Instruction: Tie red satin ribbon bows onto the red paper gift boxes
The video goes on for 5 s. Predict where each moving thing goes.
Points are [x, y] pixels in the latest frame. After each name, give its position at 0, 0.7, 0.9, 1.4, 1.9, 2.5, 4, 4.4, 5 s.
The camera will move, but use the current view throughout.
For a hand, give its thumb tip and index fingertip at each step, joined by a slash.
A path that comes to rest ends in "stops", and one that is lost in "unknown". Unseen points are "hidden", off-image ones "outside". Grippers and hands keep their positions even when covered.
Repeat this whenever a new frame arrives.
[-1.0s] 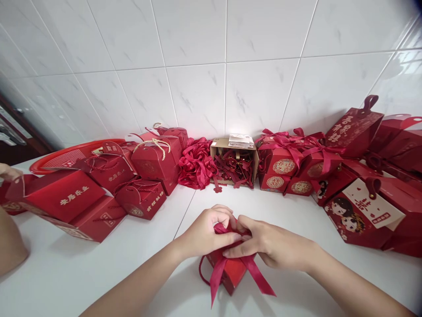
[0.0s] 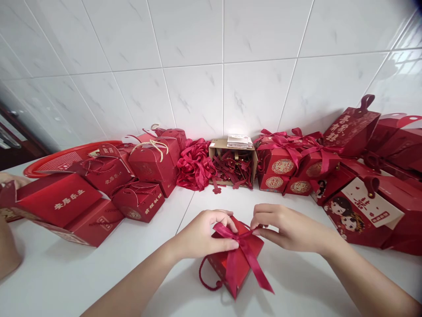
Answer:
red gift box with cord handle: [235, 262] [235, 268] [236, 275] [245, 261] [250, 260] [254, 256] [258, 249] [260, 250] [274, 242]
red satin ribbon: [240, 240] [246, 239] [248, 243] [262, 234] [265, 237] [267, 235] [258, 236] [260, 237] [270, 231]
left hand: [239, 244]/[231, 240] [247, 245]/[235, 241] [250, 251]/[236, 243] [260, 242]/[257, 235] [264, 240]/[260, 241] [266, 238]/[246, 230] [260, 217]/[247, 224] [258, 206]/[253, 223] [266, 234]/[246, 245]
right hand: [257, 231]/[255, 237] [261, 228]/[263, 231] [258, 227]/[259, 228] [279, 226]/[281, 228] [279, 225]/[281, 230] [280, 220]/[284, 229] [262, 236]/[266, 245] [261, 237]/[266, 244] [272, 228]/[277, 232]

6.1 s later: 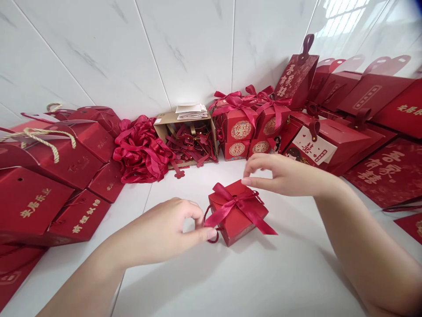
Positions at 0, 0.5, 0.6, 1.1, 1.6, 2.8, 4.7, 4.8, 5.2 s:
red gift box with cord handle: [237, 214] [240, 215] [240, 215] [238, 215] [237, 216] [233, 217] [268, 157] stops
red satin ribbon: [235, 202] [235, 202] [235, 202] [235, 202] [230, 206] [241, 203] [275, 151] [276, 149] [272, 145]
left hand: [216, 228]/[197, 240] [226, 190]/[224, 192] [225, 190]/[223, 192] [224, 191]/[221, 196] [222, 192]/[220, 198] [242, 199]/[238, 202] unknown
right hand: [240, 187]/[243, 190] [244, 189]/[267, 198] [244, 191]/[265, 198] [251, 198]/[237, 207] [251, 205]/[234, 219] [249, 186]/[247, 189] [257, 159]/[258, 157] [239, 169]/[238, 163] [224, 189]/[220, 179]

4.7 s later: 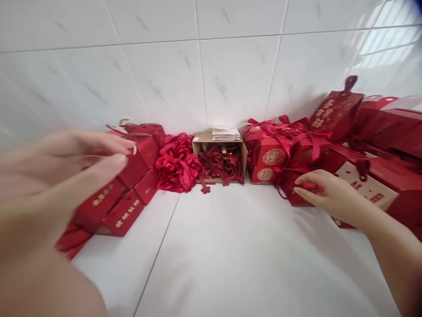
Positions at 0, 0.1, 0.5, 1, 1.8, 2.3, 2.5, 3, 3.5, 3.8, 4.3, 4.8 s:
red satin ribbon: hidden hidden hidden hidden hidden hidden hidden hidden [176, 165] [150, 193] [133, 220] hidden
dark red strap with flower-shaped ends: [204, 187] [204, 187] [204, 187] [204, 187] [206, 181] [219, 158] [218, 156] [216, 154] hidden hidden hidden hidden
right hand: [292, 187]/[293, 185] [271, 195]/[269, 188] [250, 213]/[247, 201] [250, 213]/[246, 201] [249, 213]/[245, 201] [250, 212]/[245, 201] [250, 211]/[244, 200] [250, 210]/[243, 199] [251, 211]/[243, 201] [250, 211]/[244, 202] [250, 213]/[244, 204] [249, 216]/[242, 209]

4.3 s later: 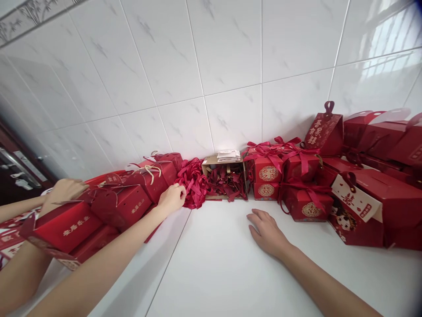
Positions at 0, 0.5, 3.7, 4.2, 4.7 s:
red gift box with gold lettering: [123, 206] [123, 206] [151, 212] [258, 224] [258, 224]
red satin ribbon: [158, 227] hidden [144, 266] [201, 247] [224, 276]
left hand: [187, 197]/[185, 192] [197, 228]/[195, 214] [162, 202]/[153, 184] [233, 243]/[223, 212] [234, 251]/[233, 260]

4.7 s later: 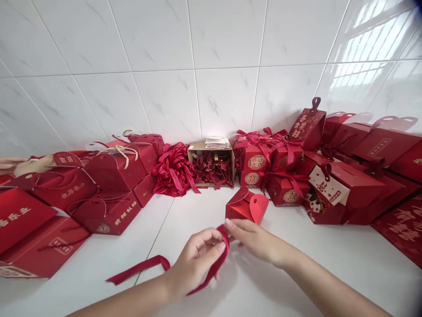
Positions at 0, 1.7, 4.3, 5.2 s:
red gift box with gold lettering: [246, 210] [246, 210] [256, 220] [262, 235]
red satin ribbon: [214, 264] [336, 256] hidden [277, 239]
left hand: [225, 238]/[222, 248] [240, 220]/[245, 213] [241, 197]/[246, 192] [242, 215]/[252, 210]
right hand: [226, 222]/[228, 246] [365, 143]/[361, 149] unknown

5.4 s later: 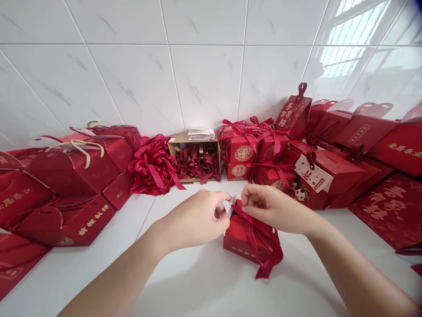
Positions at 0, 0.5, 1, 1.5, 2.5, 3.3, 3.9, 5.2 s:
red gift box with gold lettering: [248, 236] [249, 236] [249, 236] [248, 241] [242, 259] stops
red satin ribbon: [262, 240] [258, 242] [244, 215] [263, 226] [247, 243] [254, 236] [249, 239] [280, 269]
left hand: [226, 215]/[237, 207] [228, 210]/[231, 221] [179, 177]/[180, 183] [243, 213]/[231, 215] [199, 237]/[186, 231] [203, 277]/[216, 250] [181, 211]/[181, 213] [249, 125]/[258, 128]
right hand: [243, 210]/[248, 211] [239, 210]/[239, 209] [264, 194]/[268, 198] [269, 225]/[270, 229] [302, 248]/[317, 261] [270, 278]/[264, 247] [332, 237]/[328, 218] [346, 141]/[328, 146]

